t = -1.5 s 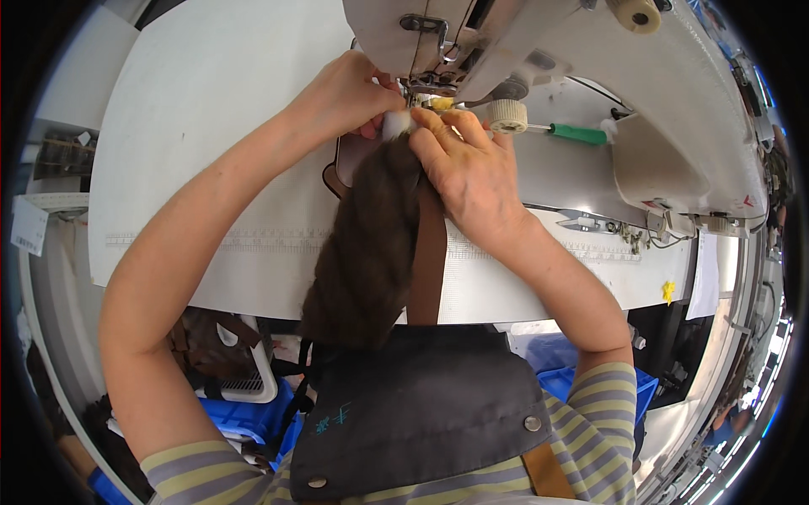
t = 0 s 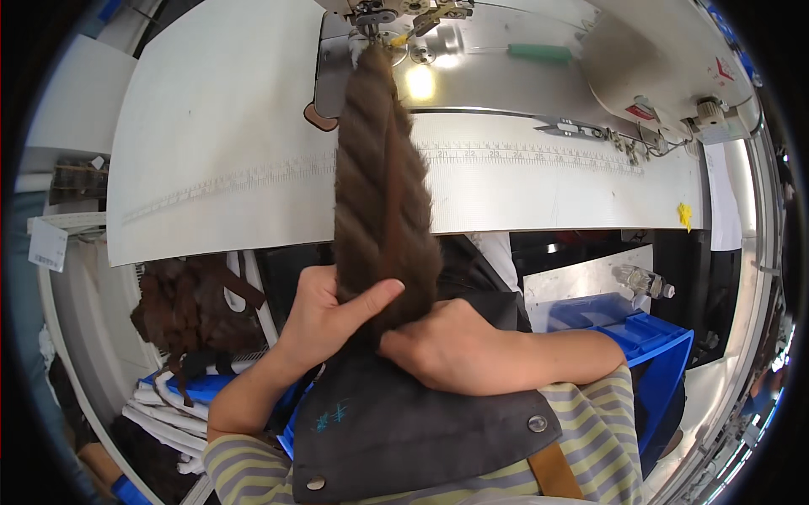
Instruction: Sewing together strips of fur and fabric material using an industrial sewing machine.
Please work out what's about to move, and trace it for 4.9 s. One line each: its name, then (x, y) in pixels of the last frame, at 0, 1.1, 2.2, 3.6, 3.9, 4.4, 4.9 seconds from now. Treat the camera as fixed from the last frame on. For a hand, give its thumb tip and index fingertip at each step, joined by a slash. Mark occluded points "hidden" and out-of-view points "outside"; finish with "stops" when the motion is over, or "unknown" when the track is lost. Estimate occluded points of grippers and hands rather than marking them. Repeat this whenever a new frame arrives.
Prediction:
brown fur strip with white backing and ribbon: (383, 202) (378, 226) (381, 190) (382, 176) stops
green-handled awl: (528, 52) (528, 52) (528, 52) (406, 116) (400, 138) (436, 114) (421, 112)
left hand: (383, 282)/(389, 282) (372, 308)/(370, 316) (386, 137)/(380, 87) (370, 136)/(380, 92) (370, 139)/(378, 95) (366, 134)/(379, 97) unknown
right hand: (388, 361)/(418, 356) (370, 254)/(360, 260) (383, 282)/(371, 281) (408, 153)/(423, 118) (421, 171)/(420, 126) (447, 142)/(454, 122) (429, 139)/(438, 117)

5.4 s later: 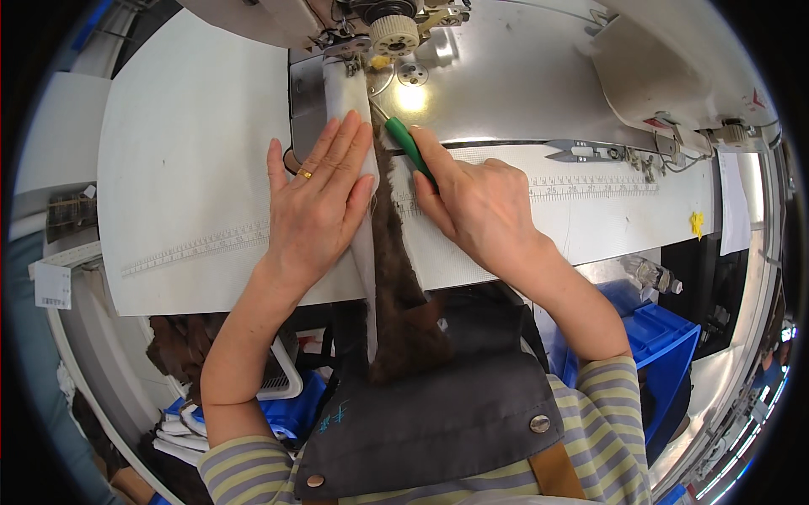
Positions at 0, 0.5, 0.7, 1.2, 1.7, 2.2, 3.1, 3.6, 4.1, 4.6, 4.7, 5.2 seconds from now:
brown fur strip with white backing and ribbon: (380, 221) (382, 221) (380, 217) (375, 200) (374, 196) (375, 194) (369, 187) (371, 189) (370, 189) (357, 154) (355, 158) (364, 171)
green-handled awl: (404, 140) (413, 192) (410, 174) (432, 175) (401, 171) (408, 202) (404, 172) (433, 161) (409, 195) (414, 152) (467, 170) (353, 320)
left hand: (359, 174)/(368, 127) (364, 180)/(365, 145) (360, 166)/(367, 126) (356, 167)/(367, 131) (355, 168)/(368, 132) (368, 186)/(373, 147) (368, 189)/(372, 143) (356, 189)/(375, 143) (356, 192)/(375, 149) (360, 139)/(367, 104) (356, 142)/(362, 104) (359, 157)/(361, 110)
right hand: (424, 175)/(430, 139) (450, 228)/(427, 178) (446, 212)/(422, 160) (445, 220)/(439, 165) (419, 209)/(408, 151) (444, 240)/(416, 184) (422, 208)/(417, 150) (447, 199)/(441, 149) (449, 233)/(420, 180) (447, 188)/(434, 151) (483, 204)/(485, 172) (385, 311)/(393, 308)

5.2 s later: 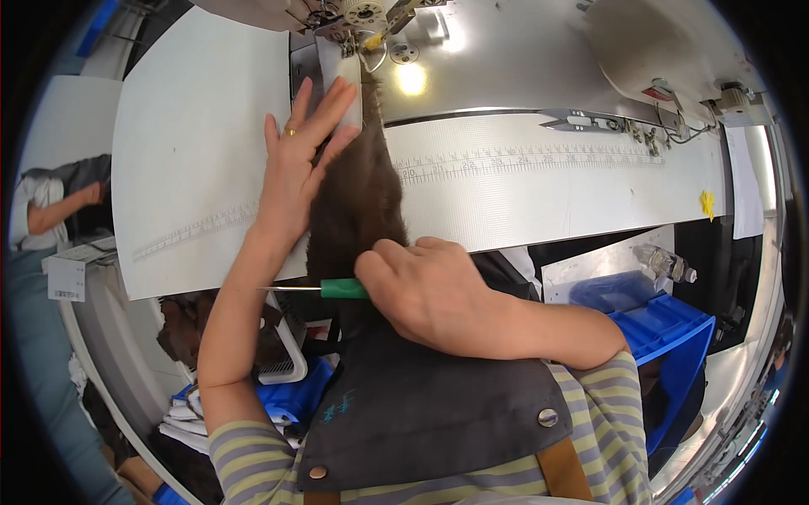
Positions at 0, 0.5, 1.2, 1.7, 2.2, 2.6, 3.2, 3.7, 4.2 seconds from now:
brown fur strip with white backing and ribbon: (356, 145) (361, 156) (362, 151) (363, 145) (372, 145) (360, 137) (363, 120) (354, 122) (350, 123)
green-handled awl: (344, 289) (446, 179) (386, 146) (459, 191) (412, 135) (402, 147) (407, 127) (453, 201) (416, 210)
left hand: (354, 134)/(355, 90) (360, 172)/(366, 129) (364, 178)/(367, 131) (360, 165)/(360, 122) (384, 186)/(380, 142) (368, 170)/(368, 127) (365, 134)/(365, 91) (346, 118)/(359, 78) (347, 116)/(356, 79)
right hand: (380, 284)/(386, 279) (457, 208)/(456, 164) (401, 177)/(395, 124) (480, 220)/(456, 160) (426, 165)/(421, 115) (430, 176)/(408, 126) (430, 153)/(400, 101) (477, 232)/(453, 178) (447, 239)/(421, 193)

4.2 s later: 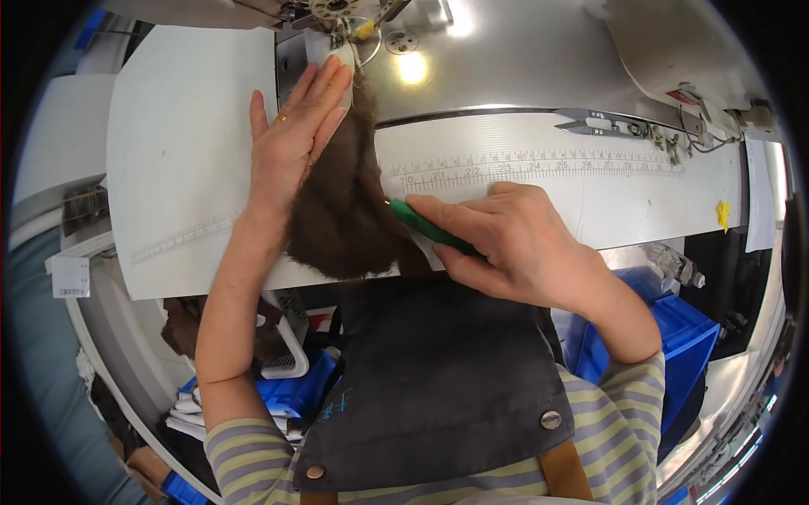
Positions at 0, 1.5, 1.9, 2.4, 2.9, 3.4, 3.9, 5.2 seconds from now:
brown fur strip with white backing and ribbon: (344, 120) (348, 115) (349, 115) (346, 117) (348, 112) (344, 72) (338, 67) (339, 97)
green-handled awl: (415, 220) (413, 230) (415, 173) (412, 182) (410, 221) (407, 154) (441, 204) (415, 183)
left hand: (341, 112)/(350, 71) (360, 186)/(368, 143) (357, 185)/(368, 142) (365, 189)/(367, 143) (362, 189)/(360, 146) (347, 133)/(352, 82) (332, 117)/(352, 84) (353, 162)/(354, 122)
right hand: (449, 250)/(421, 202) (444, 253)/(411, 200) (433, 204)/(423, 144) (430, 217)/(420, 158) (439, 251)/(411, 194) (433, 176)/(394, 119) (430, 227)/(445, 177) (415, 218)/(416, 166)

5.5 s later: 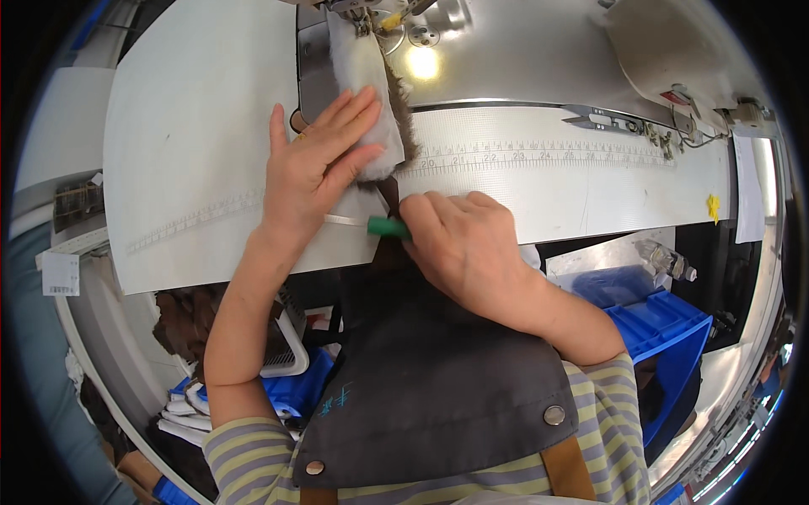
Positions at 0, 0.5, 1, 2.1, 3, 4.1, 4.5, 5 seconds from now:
brown fur strip with white backing and ribbon: (369, 88) (366, 82) (373, 70) hidden (347, 49) (365, 45) (350, 44) (339, 34)
green-handled awl: (388, 227) (370, 253) (443, 146) (423, 140) (402, 124) (410, 131) (408, 132) (394, 100)
right hand: (413, 234)/(425, 228) (369, 259)/(362, 225) (441, 188)/(446, 130) (433, 184)/(425, 126) (436, 164)/(409, 111) (431, 180)/(423, 124) (437, 180)/(426, 123) (436, 150)/(426, 96)

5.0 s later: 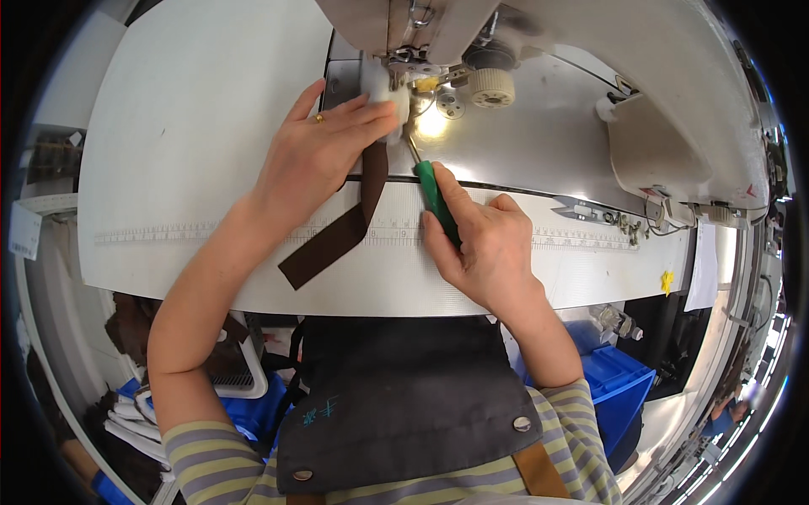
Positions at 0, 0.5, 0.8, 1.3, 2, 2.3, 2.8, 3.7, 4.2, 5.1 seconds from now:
brown fur strip with white backing and ribbon: (386, 95) (364, 78) (354, 70) outside (126, 431) (152, 443) (155, 442) (155, 442) (155, 442) hidden
green-handled awl: (431, 189) (525, 188) (543, 187) (548, 173) (579, 125) (580, 130) (575, 149) (584, 157) stops
brown fur strip with white backing and ribbon: hidden hidden hidden hidden hidden hidden (165, 326) (181, 384) (658, 319) (475, 281)
left hand: (357, 137)/(390, 117) (331, 97)/(344, 90) (315, 72)/(327, 61) outside (126, 431)/(125, 417) (169, 429)/(166, 432) (177, 369)/(163, 348) (226, 418)/(150, 391) (684, 482)/(723, 411) (476, 256)/(483, 258)
right hand: (434, 218)/(437, 166) (522, 208)/(535, 169) (537, 208)/(549, 175) (542, 196)/(555, 166) (591, 138)/(590, 112) (592, 138)/(595, 116) (584, 157)/(586, 136) (209, 357)/(186, 352) (707, 261)/(703, 195) (437, 341)/(493, 312)

